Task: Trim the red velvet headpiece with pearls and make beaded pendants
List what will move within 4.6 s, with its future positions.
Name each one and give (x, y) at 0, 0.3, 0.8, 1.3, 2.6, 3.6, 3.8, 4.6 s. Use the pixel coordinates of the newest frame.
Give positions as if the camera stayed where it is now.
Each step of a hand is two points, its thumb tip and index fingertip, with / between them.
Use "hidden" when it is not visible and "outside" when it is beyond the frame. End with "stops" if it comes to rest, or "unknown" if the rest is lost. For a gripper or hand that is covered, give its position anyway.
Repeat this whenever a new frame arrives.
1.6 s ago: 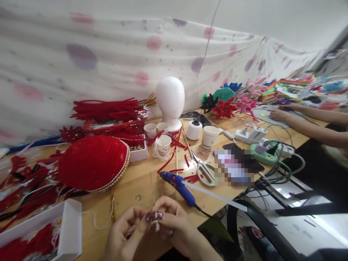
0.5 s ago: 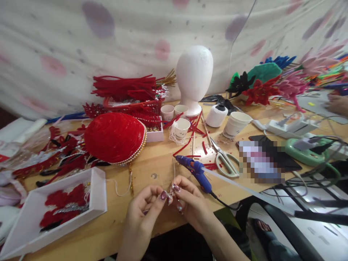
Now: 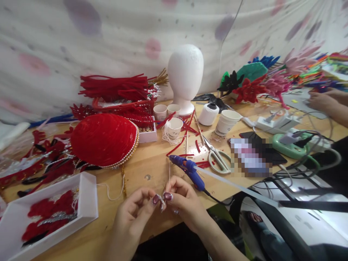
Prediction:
white string with beaded pendant: (163, 201) (164, 203) (165, 206) (164, 204) (164, 211) (156, 210) (156, 214) (158, 213)
left hand: (159, 196)/(158, 201) (161, 197)/(157, 201) (159, 196)/(158, 204) (159, 206)/(157, 215) (161, 213)/(163, 223) (150, 206)/(150, 216) (150, 206)/(150, 217) (150, 209)/(154, 217)
right hand: (162, 195)/(167, 196) (164, 205)/(167, 200) (159, 228)/(168, 206) (157, 204)/(164, 203) (160, 207)/(158, 210) (153, 215)/(160, 213) (157, 210)/(161, 216) (155, 211)/(154, 219)

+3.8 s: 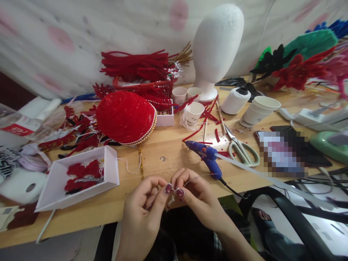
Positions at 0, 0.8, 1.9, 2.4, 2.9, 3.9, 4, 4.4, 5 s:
white string with beaded pendant: (173, 192) (176, 191) (179, 187) (178, 181) (179, 177) (175, 176) (176, 176) (175, 176) (181, 189)
left hand: (168, 184)/(167, 193) (168, 186)/(171, 194) (171, 185)/(170, 193) (169, 174)/(166, 181) (175, 173)/(172, 187) (171, 168)/(171, 173) (171, 169)/(171, 176) (169, 177)/(170, 181) (177, 197)/(183, 201)
right hand: (176, 188)/(178, 194) (173, 189)/(172, 196) (179, 186)/(184, 194) (184, 173)/(182, 188) (183, 169)/(184, 178) (177, 177)/(180, 179) (179, 175)/(182, 179) (180, 176)/(177, 180) (189, 185)/(185, 187)

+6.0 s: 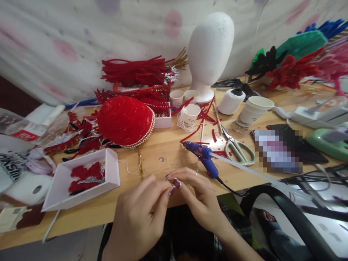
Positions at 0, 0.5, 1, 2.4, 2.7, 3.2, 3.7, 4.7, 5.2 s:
white string with beaded pendant: (173, 186) (174, 183) (175, 188) (171, 178) (170, 177) (173, 179) (173, 182) (171, 188) (171, 180)
left hand: (166, 187)/(173, 192) (166, 181)/(167, 190) (172, 181)/(174, 190) (162, 180)/(165, 181) (163, 177)/(165, 178) (166, 182)/(168, 189) (165, 185)/(167, 194) (169, 186)/(171, 196) (166, 181)/(170, 183)
right hand: (177, 182)/(168, 183) (181, 171)/(179, 186) (176, 175)/(179, 193) (175, 175)/(176, 182) (173, 176)/(175, 183) (177, 173)/(179, 180) (176, 174)/(180, 181) (172, 180)/(176, 188) (175, 175)/(173, 183)

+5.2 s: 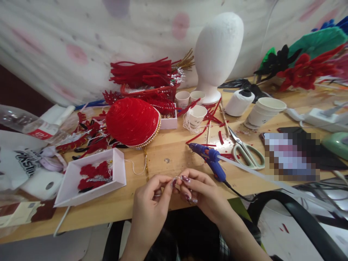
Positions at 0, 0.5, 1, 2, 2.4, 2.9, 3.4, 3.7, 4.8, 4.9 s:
white string with beaded pendant: (177, 181) (180, 183) (176, 186) (182, 185) (180, 183) (177, 185) (176, 189) (176, 187) (177, 179) (175, 181)
left hand: (172, 182)/(176, 185) (172, 185)/(178, 187) (167, 188)/(166, 197) (179, 189)/(178, 183) (177, 186)/(174, 183) (171, 182)/(172, 190) (168, 187)/(173, 192) (167, 187)/(174, 189) (170, 186)/(176, 179) (168, 184)/(174, 180)
right hand: (182, 177)/(179, 185) (178, 178)/(173, 177) (177, 193)/(169, 195) (185, 186)/(181, 192) (183, 183)/(181, 190) (179, 187)/(179, 190) (179, 188)/(180, 194) (182, 191)/(177, 194) (180, 181)/(177, 180) (179, 180)/(176, 180)

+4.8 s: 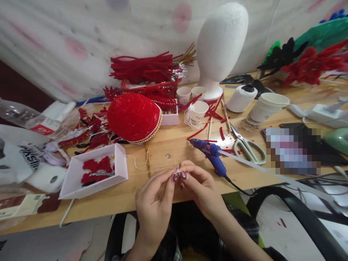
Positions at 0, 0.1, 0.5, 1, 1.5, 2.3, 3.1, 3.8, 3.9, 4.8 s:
left hand: (172, 180)/(178, 173) (169, 177)/(175, 174) (166, 172)/(171, 171) (161, 170)/(167, 172) (169, 176)/(174, 171) (170, 176)/(176, 186) (167, 167)/(163, 175) (167, 171)/(168, 174) (167, 172)/(167, 172) (169, 173)/(171, 171)
right hand: (181, 174)/(178, 174) (181, 174)/(178, 174) (181, 171)/(178, 172) (185, 167)/(182, 169) (182, 171)/(180, 162) (189, 165)/(187, 169) (190, 167)/(188, 172) (182, 183)/(180, 172) (181, 183)/(180, 173) (177, 187)/(175, 174)

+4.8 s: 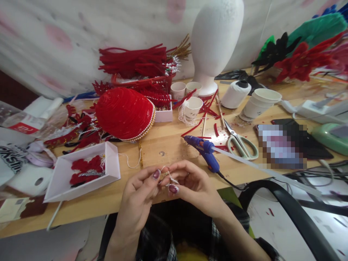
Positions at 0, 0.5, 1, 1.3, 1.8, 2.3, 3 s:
white string with beaded pendant: (168, 175) (169, 172) (173, 171) (180, 188) (179, 188) (168, 170) (176, 181)
left hand: (161, 171)/(164, 169) (162, 169)/(164, 170) (162, 170)/(165, 173) (165, 169)/(167, 174) (161, 171)/(159, 185) (159, 163)/(154, 164) (160, 179)/(167, 186)
right hand: (169, 186)/(167, 172) (179, 170)/(173, 169) (181, 173)/(176, 167) (186, 181)/(183, 172) (184, 174)/(179, 172) (173, 167)/(171, 176) (179, 166)/(177, 177)

